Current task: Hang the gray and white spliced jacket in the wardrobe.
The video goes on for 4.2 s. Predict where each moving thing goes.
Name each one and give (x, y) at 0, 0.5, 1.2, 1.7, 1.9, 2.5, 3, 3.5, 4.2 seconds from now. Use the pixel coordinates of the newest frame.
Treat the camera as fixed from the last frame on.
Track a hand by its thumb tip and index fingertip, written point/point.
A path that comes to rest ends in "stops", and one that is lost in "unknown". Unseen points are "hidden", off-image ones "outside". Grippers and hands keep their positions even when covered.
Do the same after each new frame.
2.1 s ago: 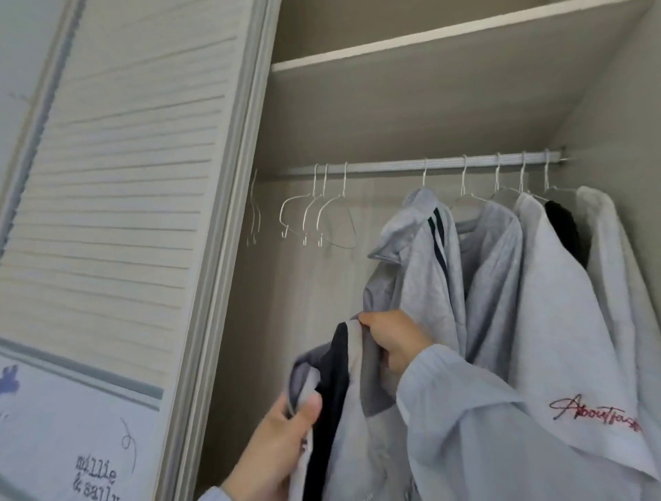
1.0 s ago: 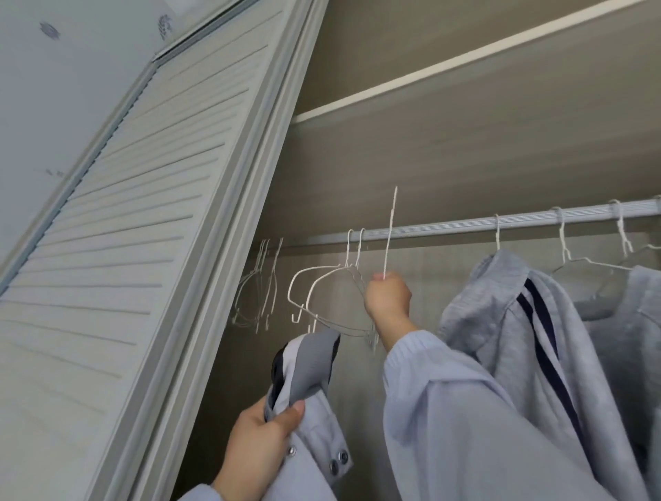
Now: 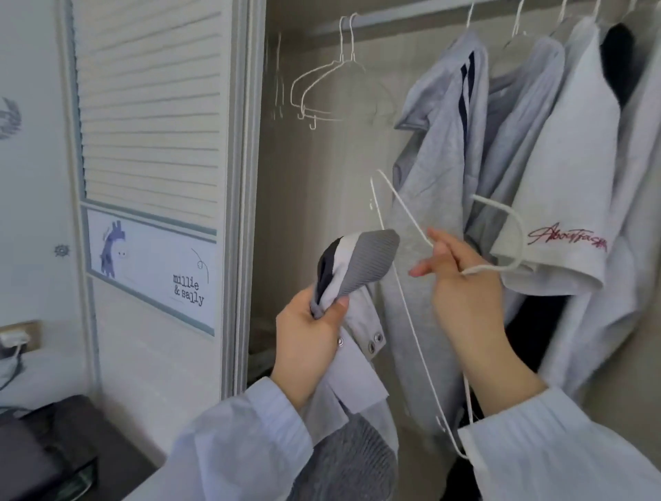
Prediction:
gray and white spliced jacket: (346, 387) outside outside outside outside outside outside (325, 482) (340, 463)
white wire hanger: (439, 305) (470, 378) (559, 496) (414, 462) (389, 468) (390, 455) (335, 356) (304, 407) (307, 355)
left hand: (341, 294)/(343, 296) (407, 444)/(398, 402) (273, 364)/(273, 369) (249, 379)/(299, 348) (331, 383)/(353, 375) (299, 425)/(307, 369) (265, 351)/(265, 353) (219, 331)/(192, 360) (233, 320)/(234, 302)
right hand: (438, 240)/(422, 223) (436, 324)/(415, 301) (512, 421)/(485, 415) (394, 396)/(374, 407) (359, 386)/(345, 393) (390, 399)/(363, 379) (448, 365)/(439, 316) (450, 309)/(465, 352) (381, 304)/(396, 311)

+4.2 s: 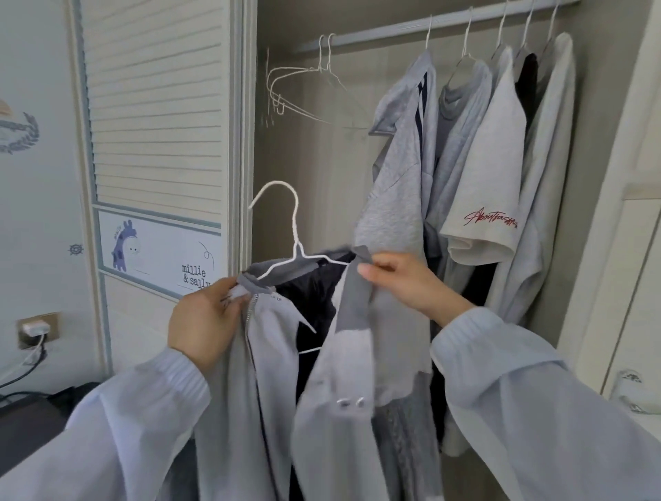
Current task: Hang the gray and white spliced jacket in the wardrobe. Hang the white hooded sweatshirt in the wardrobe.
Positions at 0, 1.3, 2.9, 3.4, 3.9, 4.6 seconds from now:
gray and white spliced jacket: (325, 382) (352, 384) (383, 173) (400, 137) (394, 142) (376, 202)
white wire hanger: (299, 300) (354, 299) (372, 93) (382, 85) (389, 79) (379, 110)
left hand: (245, 286)/(244, 276) (331, 315)/(336, 326) (369, 183)/(372, 177) (371, 127)/(374, 139) (367, 147)/(371, 157) (305, 216)/(305, 219)
right hand: (354, 272)/(364, 276) (377, 287)/(382, 300) (393, 84)/(401, 87) unknown

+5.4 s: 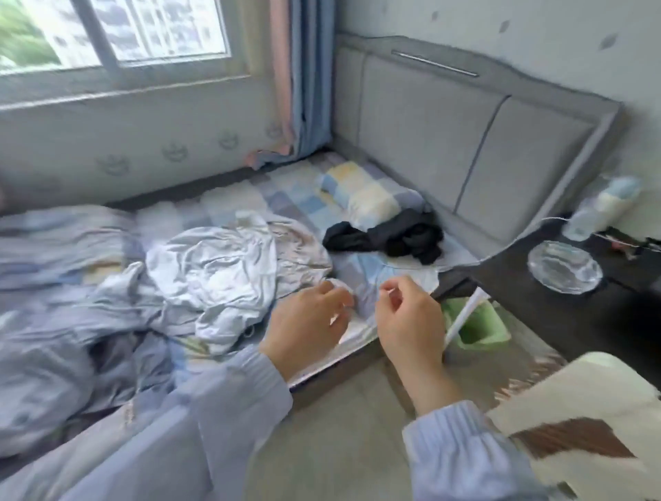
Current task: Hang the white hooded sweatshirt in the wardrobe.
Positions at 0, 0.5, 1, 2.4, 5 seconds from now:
white hooded sweatshirt: (217, 274) (217, 274) (217, 274) (197, 227) (282, 174)
left hand: (352, 304)/(354, 300) (226, 273)/(226, 270) (236, 298)/(237, 297) (152, 190)/(158, 182) (239, 102)/(253, 113)
right hand: (385, 290)/(381, 290) (249, 266)/(248, 268) (269, 282)/(269, 284) (227, 187)/(219, 174) (301, 64)/(309, 78)

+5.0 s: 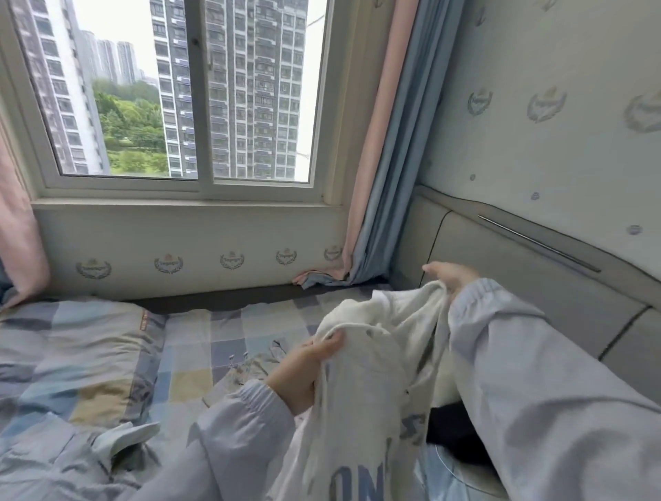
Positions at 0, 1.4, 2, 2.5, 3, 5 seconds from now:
white hooded sweatshirt: (367, 398) (371, 364) (517, 500) hidden hidden hidden
left hand: (354, 339)/(362, 342) (322, 223)/(328, 223) (538, 315)/(572, 420) unknown
right hand: (421, 270)/(424, 282) (491, 270)/(515, 245) (660, 389)/outside unknown

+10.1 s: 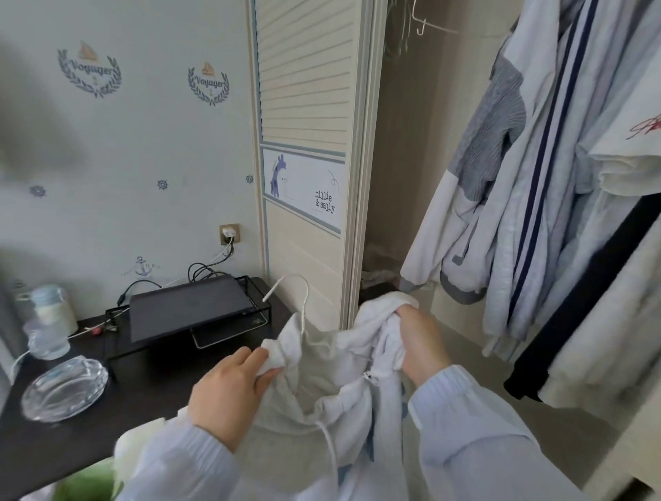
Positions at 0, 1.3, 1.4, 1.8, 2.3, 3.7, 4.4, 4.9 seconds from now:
white wire hanger: (315, 367) (376, 342) (379, 338) (429, 346) (432, 320) hidden hidden outside
white hooded sweatshirt: (330, 413) (347, 434) (349, 423) (389, 413) (384, 391) hidden hidden (517, 129)
left hand: (284, 360)/(264, 363) (288, 275)/(283, 299) (302, 277)/(310, 283) (340, 290)/(348, 298) (369, 241)/(377, 246) unknown
right hand: (388, 310)/(384, 307) (396, 326)/(395, 352) (402, 315)/(403, 343) (446, 318)/(439, 341) (460, 297)/(449, 317) unknown

